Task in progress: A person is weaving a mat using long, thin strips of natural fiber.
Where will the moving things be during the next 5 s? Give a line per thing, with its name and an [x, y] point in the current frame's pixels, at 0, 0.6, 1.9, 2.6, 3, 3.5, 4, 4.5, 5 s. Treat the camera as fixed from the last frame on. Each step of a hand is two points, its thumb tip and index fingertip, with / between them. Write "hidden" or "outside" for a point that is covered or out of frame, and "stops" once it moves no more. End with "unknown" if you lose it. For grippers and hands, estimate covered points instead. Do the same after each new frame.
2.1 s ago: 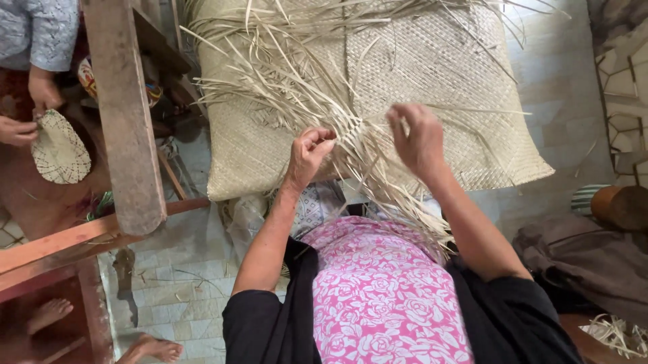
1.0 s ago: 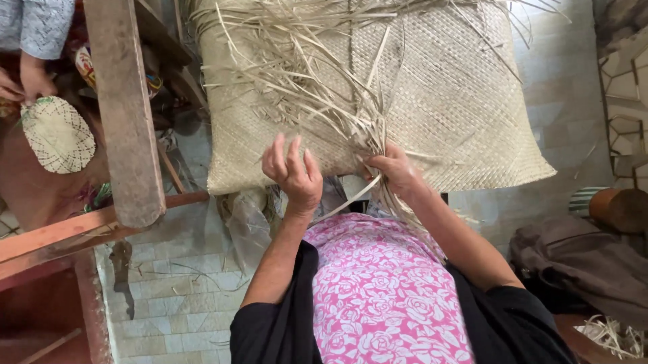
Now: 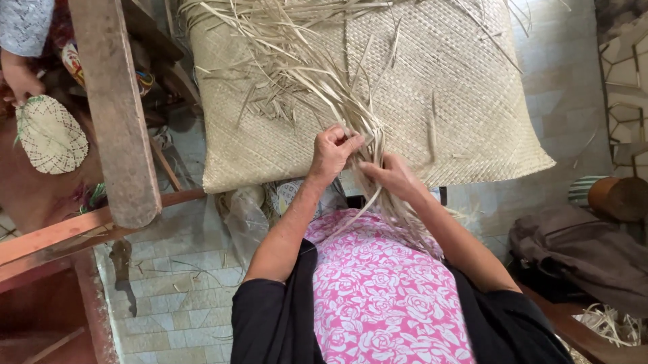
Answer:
partly woven bundle of fiber strips: [369, 142] [367, 139] [371, 135] [357, 131] [356, 132] [357, 132] [362, 136] [359, 132] [371, 140]
left hand: [369, 139]/[354, 149] [353, 132]/[358, 123] [363, 143]/[364, 140] [355, 138]/[352, 146] [355, 134]/[353, 147] [363, 137]/[354, 147] [361, 136]/[352, 146] [366, 137]/[352, 147] [367, 140]/[361, 139]
right hand: [361, 167]/[371, 165] [384, 138]/[381, 122] [367, 156]/[385, 156] [359, 135]/[356, 131] [355, 153]/[360, 146] [363, 135]/[360, 129] [362, 143]/[369, 138] [362, 136]/[364, 133] [384, 127]/[388, 121]

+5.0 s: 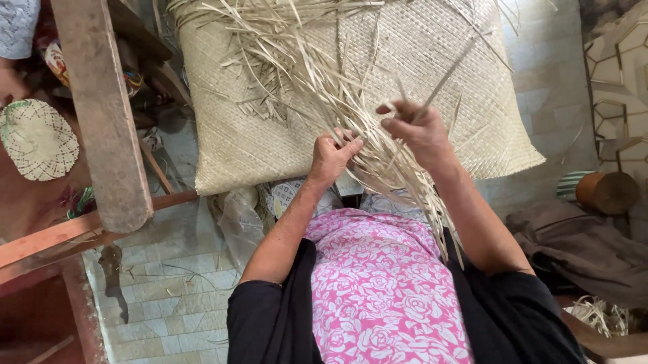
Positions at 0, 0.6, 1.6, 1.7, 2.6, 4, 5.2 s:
partly woven bundle of fiber strips: [367, 140] [358, 137] [354, 141] [351, 141] [352, 141] [369, 124] [373, 129]
left hand: [363, 139]/[356, 138] [367, 142]/[361, 142] [345, 146]/[336, 149] [344, 152]/[334, 153] [349, 115]/[347, 104] [346, 126]/[355, 117] [350, 130]/[360, 122]
right hand: [380, 126]/[384, 121] [357, 150]/[362, 139] [360, 159]/[371, 154] [361, 155]/[370, 154] [354, 154]/[356, 165] [390, 125]/[379, 134] [383, 130]/[377, 137]

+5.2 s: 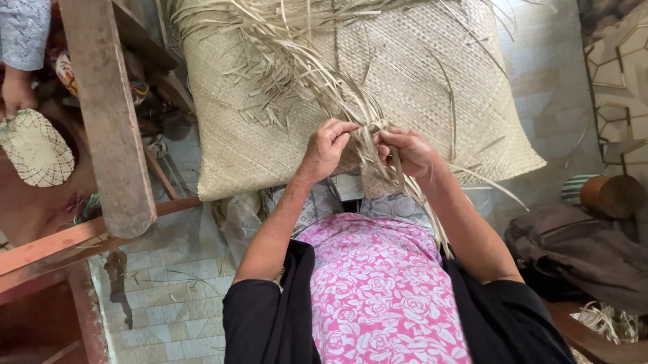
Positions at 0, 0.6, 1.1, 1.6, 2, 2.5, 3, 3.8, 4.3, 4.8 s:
partly woven bundle of fiber strips: [371, 133] [376, 128] [376, 129] [371, 136] [366, 138] [363, 136] [359, 136] [359, 136] [358, 137] [361, 142]
left hand: [348, 134]/[357, 126] [358, 131]/[362, 128] [358, 134]/[364, 131] [354, 137]/[356, 133] [353, 143]/[354, 140] [353, 137]/[358, 132] [350, 141]/[353, 136] [358, 141]/[350, 150] [359, 145]/[354, 145] [363, 149]/[358, 149]
right hand: [381, 134]/[375, 141] [366, 140]/[373, 138] [363, 146]/[371, 140] [370, 168]/[373, 156] [459, 32]/[400, 46] [365, 148]/[364, 142] [355, 146]/[362, 143] [356, 148]/[362, 146] [365, 145]/[361, 137] [364, 148]/[372, 146]

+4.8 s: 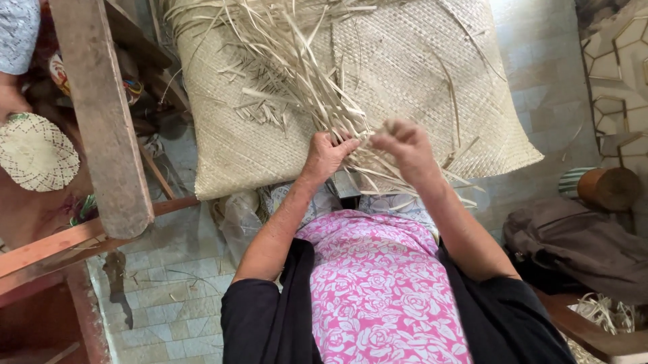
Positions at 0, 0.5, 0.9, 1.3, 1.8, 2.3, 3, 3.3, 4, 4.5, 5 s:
partly woven bundle of fiber strips: [358, 140] [352, 140] [363, 146] [356, 145] [353, 148] [357, 153] [343, 156] [342, 155] [347, 148] [364, 142] [363, 139]
left hand: [361, 147]/[356, 146] [360, 145]/[357, 143] [359, 149]/[352, 144] [352, 149]/[347, 146] [352, 147]/[348, 144] [350, 151]/[347, 146] [328, 169]/[319, 170] [322, 147]/[312, 154] [341, 123]/[341, 116] [323, 121]/[322, 123] [347, 140]/[346, 136]
right hand: [362, 146]/[370, 143] [349, 153]/[352, 139] [382, 143]/[386, 137] [367, 153]/[367, 147] [364, 158]/[369, 153] [453, 132]/[495, 97] [351, 166]/[363, 163] [347, 168]/[364, 170] [356, 163]/[356, 145] [369, 142]/[374, 125] [372, 138]/[378, 124]

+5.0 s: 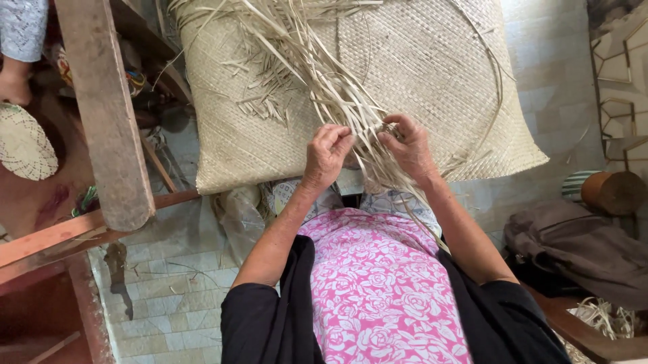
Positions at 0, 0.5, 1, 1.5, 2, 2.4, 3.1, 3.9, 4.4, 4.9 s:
partly woven bundle of fiber strips: [368, 136] [362, 146] [360, 145] [372, 130] [382, 127] [379, 123] [368, 139] [361, 138] [364, 129] [365, 133]
left hand: [351, 137]/[351, 134] [346, 148]/[342, 146] [344, 145]/[343, 148] [340, 132]/[350, 127] [372, 128]/[380, 123] [365, 135]/[366, 129] [358, 144]/[353, 147] [354, 133]/[354, 141] [361, 140]/[357, 139] [364, 137]/[359, 141]
right hand: [376, 136]/[383, 122] [377, 151]/[376, 147] [370, 150]/[371, 149] [376, 141]/[377, 145] [388, 131]/[385, 137] [371, 146]/[376, 144] [394, 74]/[376, 73] [363, 154]/[370, 151] [365, 136]/[362, 128] [360, 151]/[366, 147]

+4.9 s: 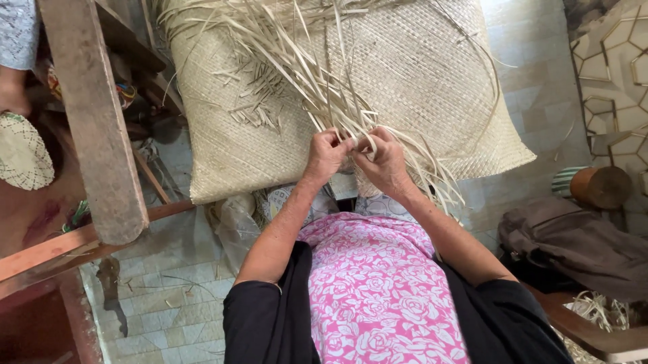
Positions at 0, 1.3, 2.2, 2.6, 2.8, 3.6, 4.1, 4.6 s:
partly woven bundle of fiber strips: [355, 136] [359, 130] [358, 133] [355, 138] [355, 139] [362, 147] [360, 150] [345, 153]
left hand: [355, 141]/[350, 145] [369, 139]/[361, 133] [361, 139]/[361, 136] [355, 138]/[357, 141] [355, 140]/[355, 144] [363, 137]/[359, 135] [256, 84]/[260, 100] [330, 156]/[322, 158]
right hand: [352, 155]/[357, 151] [366, 140]/[360, 140] [370, 137]/[369, 135] [354, 149]/[363, 147] [354, 156]/[363, 152] [359, 169]/[375, 147] [360, 171]/[371, 166] [354, 160]/[365, 173]

